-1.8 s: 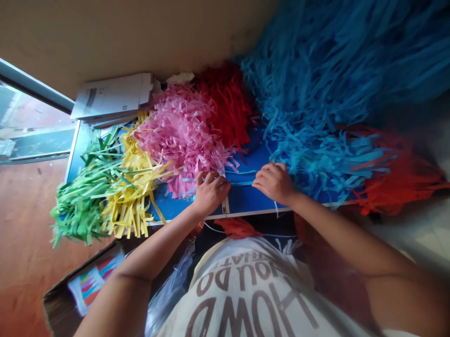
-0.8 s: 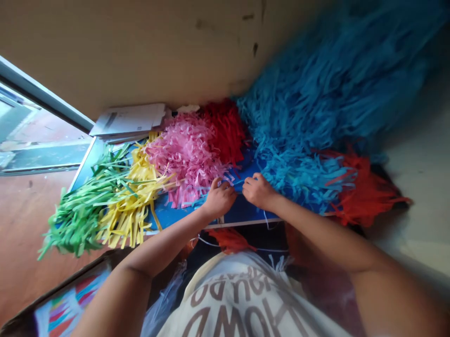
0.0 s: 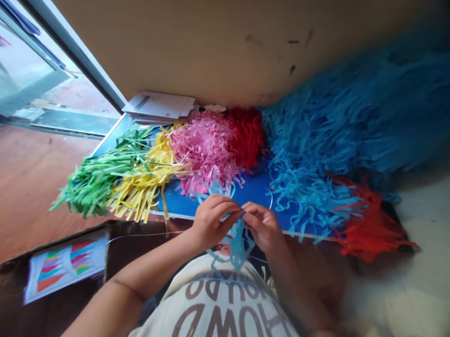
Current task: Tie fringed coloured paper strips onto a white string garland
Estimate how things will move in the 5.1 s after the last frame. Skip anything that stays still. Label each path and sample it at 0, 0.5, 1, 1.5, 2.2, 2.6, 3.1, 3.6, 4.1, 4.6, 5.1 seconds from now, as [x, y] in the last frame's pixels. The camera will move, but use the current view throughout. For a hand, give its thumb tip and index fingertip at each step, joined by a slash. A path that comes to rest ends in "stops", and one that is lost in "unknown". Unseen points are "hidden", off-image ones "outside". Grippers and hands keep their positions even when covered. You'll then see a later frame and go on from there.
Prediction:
blue fringed paper strip: [237, 239] [229, 216] [222, 226] [231, 214] [219, 201] [220, 196] [228, 196] [229, 195] [226, 198] [229, 226] [231, 234]
white garland string: [158, 234] [158, 234] [158, 234] [158, 234] [158, 234] [158, 234] [158, 234] [158, 234] [158, 234] [158, 234] [260, 252]
left hand: [240, 211]/[241, 211] [237, 206]/[239, 206] [231, 195]/[228, 202] [241, 207]/[242, 210] [249, 223]/[247, 217] [247, 216]/[249, 215] [247, 215]/[248, 216] [246, 213]/[248, 215] [244, 216]/[246, 216] [248, 219]/[246, 219] [245, 213]/[244, 212]
right hand: [244, 215]/[244, 220] [250, 199]/[249, 200] [266, 173]/[263, 171] [249, 209]/[248, 207] [250, 217]/[249, 218] [256, 216]/[253, 216] [254, 215]/[250, 215] [253, 215]/[249, 213] [250, 217]/[248, 212] [252, 220]/[250, 214] [272, 189]/[271, 190]

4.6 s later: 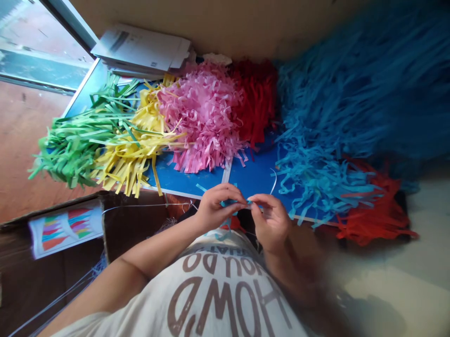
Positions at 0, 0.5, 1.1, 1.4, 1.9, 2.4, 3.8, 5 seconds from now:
blue fringed paper strip: [226, 212] [226, 219] [230, 216] [226, 217] [236, 204] hidden [216, 221] [216, 221]
white garland string: [177, 204] [255, 235] [254, 235] [253, 235] [257, 237] [269, 225] [252, 226] [252, 226]
left hand: [249, 206]/[246, 205] [246, 198]/[244, 197] [248, 195]/[241, 192] [248, 198]/[241, 195] [245, 207]/[245, 198] unknown
right hand: [252, 205]/[252, 200] [276, 170]/[275, 170] [248, 195]/[248, 198] [244, 197]/[248, 195] [260, 200]/[257, 204] [391, 165]/[399, 152] [263, 69]/[266, 77] [374, 17]/[377, 2]

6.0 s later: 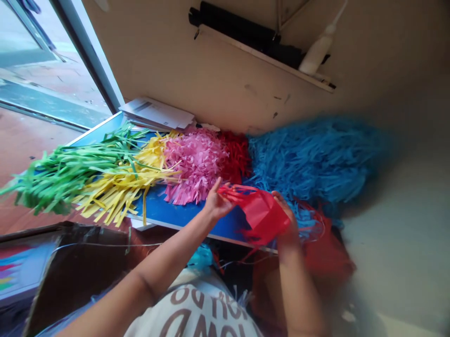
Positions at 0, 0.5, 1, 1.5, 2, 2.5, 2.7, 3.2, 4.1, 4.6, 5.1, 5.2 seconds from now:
red fringed paper strip: [262, 213] [238, 232] [215, 211] [233, 211] [237, 217] [228, 218] [226, 218] [227, 218] [235, 215] [232, 213] [229, 214] [227, 214]
left hand: [220, 177]/[226, 184] [216, 237]/[214, 227] [198, 205]/[197, 199] [226, 217]/[235, 211] [225, 225]/[234, 218] [214, 225]/[222, 220] [211, 222]/[218, 211] [221, 213]/[218, 215] [222, 210]/[225, 212] [223, 221]/[224, 219] [218, 213]/[216, 215] [219, 211]/[215, 215]
right hand: [275, 199]/[273, 195] [246, 203]/[236, 194] [238, 215]/[236, 210] [254, 211]/[255, 205] [247, 236]/[248, 233] [237, 228]/[233, 226] [238, 226]/[236, 227] [236, 215]/[236, 218] [246, 209]/[248, 209] [238, 217]/[237, 221] [239, 215]/[240, 219] [238, 214]/[240, 219]

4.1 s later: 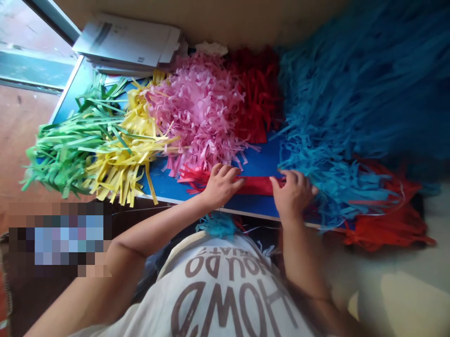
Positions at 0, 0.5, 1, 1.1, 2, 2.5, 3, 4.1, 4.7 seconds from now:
red fringed paper strip: [256, 185] [251, 184] [248, 184] [246, 184] [246, 184] [248, 187] stops
left hand: [239, 181]/[242, 181] [240, 194]/[242, 190] [233, 186]/[231, 187] [234, 183]/[230, 187] [237, 185]/[239, 185] [234, 186]/[239, 187] [235, 184]/[230, 185] [243, 182]/[242, 185] [236, 185]/[233, 185]
right hand: [270, 178]/[274, 177] [260, 189]/[258, 192] [261, 185]/[263, 188] [260, 183]/[263, 187] [254, 186]/[254, 190] [260, 187]/[258, 190] [265, 185]/[268, 192] [254, 182]/[253, 184] [264, 187]/[266, 191]

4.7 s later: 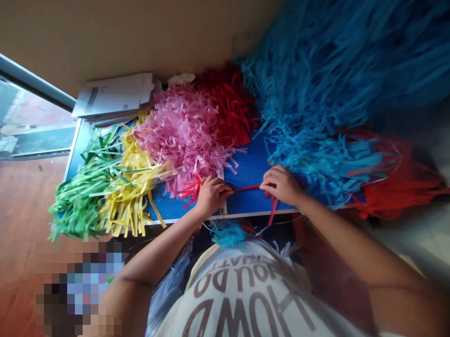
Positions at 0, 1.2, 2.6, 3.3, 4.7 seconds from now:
red fringed paper strip: [246, 188] [244, 186] [219, 225] [220, 227] [230, 223]
left hand: [233, 189]/[231, 190] [240, 188]/[240, 189] [211, 190]/[216, 194] [225, 195]/[227, 197] [244, 207]/[246, 207]
right hand: [260, 184]/[263, 188] [246, 186]/[248, 189] [254, 130]/[251, 129] [254, 154]/[251, 151] [249, 204]/[250, 202]

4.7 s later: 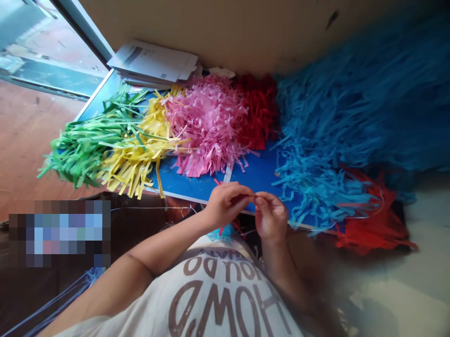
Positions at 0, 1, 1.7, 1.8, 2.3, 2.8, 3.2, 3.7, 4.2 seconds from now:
red fringed paper strip: [233, 208] [231, 211] [228, 221] [228, 218] [233, 217] [246, 215] [250, 218] [246, 220] [232, 219]
white garland string: [250, 232] [250, 232] [250, 232] [250, 232] [250, 232] [250, 232] [260, 225] [264, 230] [248, 233]
left hand: [253, 197]/[254, 198] [250, 197]/[249, 200] [257, 211]/[249, 210] [256, 209]/[247, 209] [253, 204]/[257, 205] [256, 204]/[258, 205] [264, 210]/[264, 212] [265, 201]/[256, 198] [251, 195]/[244, 195]
right hand: [255, 197]/[256, 196] [253, 200]/[251, 200] [248, 209]/[253, 212] [251, 208]/[254, 211] [257, 203]/[255, 202] [261, 205]/[255, 203] [383, 187]/[384, 191] [312, 204]/[307, 207] [252, 205]/[252, 217]

